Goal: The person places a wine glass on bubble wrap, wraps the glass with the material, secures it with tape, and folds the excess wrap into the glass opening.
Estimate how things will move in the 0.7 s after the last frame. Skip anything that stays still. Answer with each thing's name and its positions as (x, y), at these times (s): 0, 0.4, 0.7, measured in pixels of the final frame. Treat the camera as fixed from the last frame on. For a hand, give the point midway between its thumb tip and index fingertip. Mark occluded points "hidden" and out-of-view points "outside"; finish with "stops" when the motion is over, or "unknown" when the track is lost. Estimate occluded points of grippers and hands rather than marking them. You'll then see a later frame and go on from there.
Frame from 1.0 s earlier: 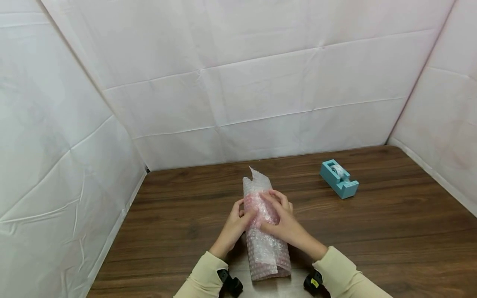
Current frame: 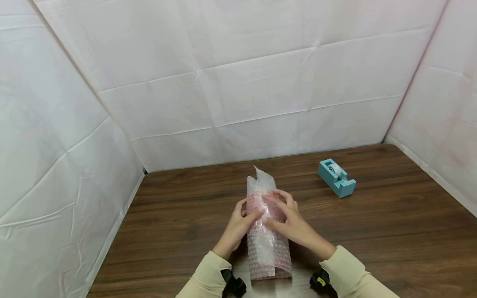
red wine glass in bubble wrap: (267, 226) (276, 224) (284, 227)
left hand: (257, 201) (267, 200) (275, 201)

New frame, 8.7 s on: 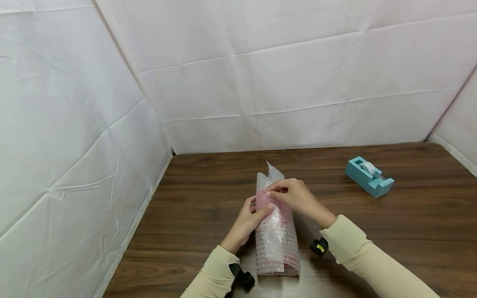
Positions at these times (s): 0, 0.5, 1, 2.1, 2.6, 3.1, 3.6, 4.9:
red wine glass in bubble wrap: (275, 222) (276, 223) (277, 224) (278, 225) (279, 225) (280, 217) (280, 210) (281, 199)
left hand: (266, 198) (267, 199) (267, 201) (269, 202) (271, 202) (273, 194) (272, 187) (274, 192)
right hand: (269, 191) (268, 196) (275, 185) (282, 188) (284, 190) (287, 183) (285, 173) (288, 185)

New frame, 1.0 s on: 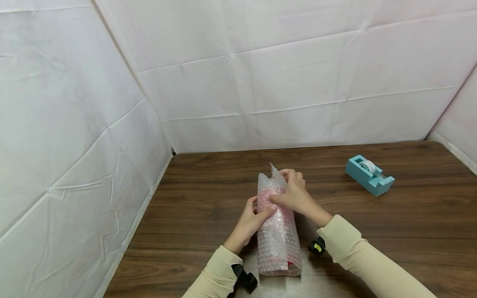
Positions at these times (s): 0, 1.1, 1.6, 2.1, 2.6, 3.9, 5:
red wine glass in bubble wrap: (277, 223) (278, 224) (279, 224) (280, 215) (280, 209) (281, 198) (280, 198)
left hand: (267, 200) (269, 201) (271, 200) (273, 193) (272, 185) (274, 191) (275, 193)
right hand: (275, 183) (282, 187) (284, 189) (287, 182) (285, 172) (288, 184) (296, 185)

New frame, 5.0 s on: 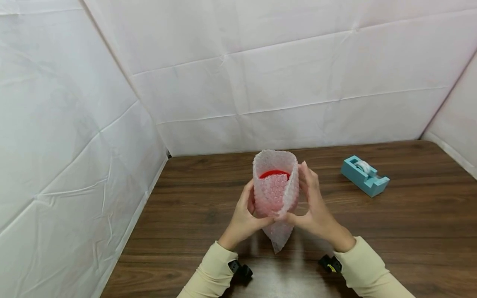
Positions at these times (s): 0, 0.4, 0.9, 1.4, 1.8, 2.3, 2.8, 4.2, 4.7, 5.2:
red wine glass in bubble wrap: (276, 200) (273, 199) (273, 200) (273, 203) (274, 205) (274, 206) (274, 205) (276, 208) (278, 208) (279, 214)
left hand: (270, 195) (269, 194) (268, 194) (269, 195) (269, 195) (269, 195) (269, 196) (268, 195) (268, 196) (278, 207)
right hand: (290, 187) (290, 200) (280, 200) (278, 203) (278, 207) (279, 210) (280, 200) (283, 188) (279, 191) (278, 195)

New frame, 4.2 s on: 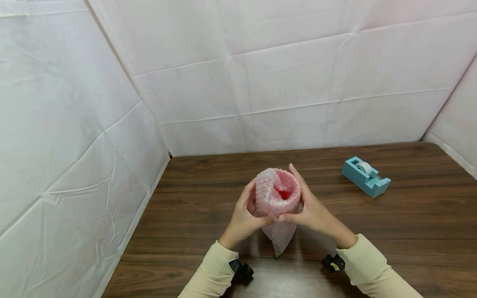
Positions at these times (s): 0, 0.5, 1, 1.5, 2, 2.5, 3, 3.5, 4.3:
red wine glass in bubble wrap: (278, 208) (280, 208) (281, 214) (281, 217) (282, 217) (281, 218) (282, 210) stops
left hand: (270, 195) (270, 196) (279, 208) (279, 217) (278, 216) (277, 217) (275, 198) stops
right hand: (285, 189) (281, 191) (280, 195) (279, 199) (279, 199) (278, 199) (283, 190) (287, 184) (290, 182)

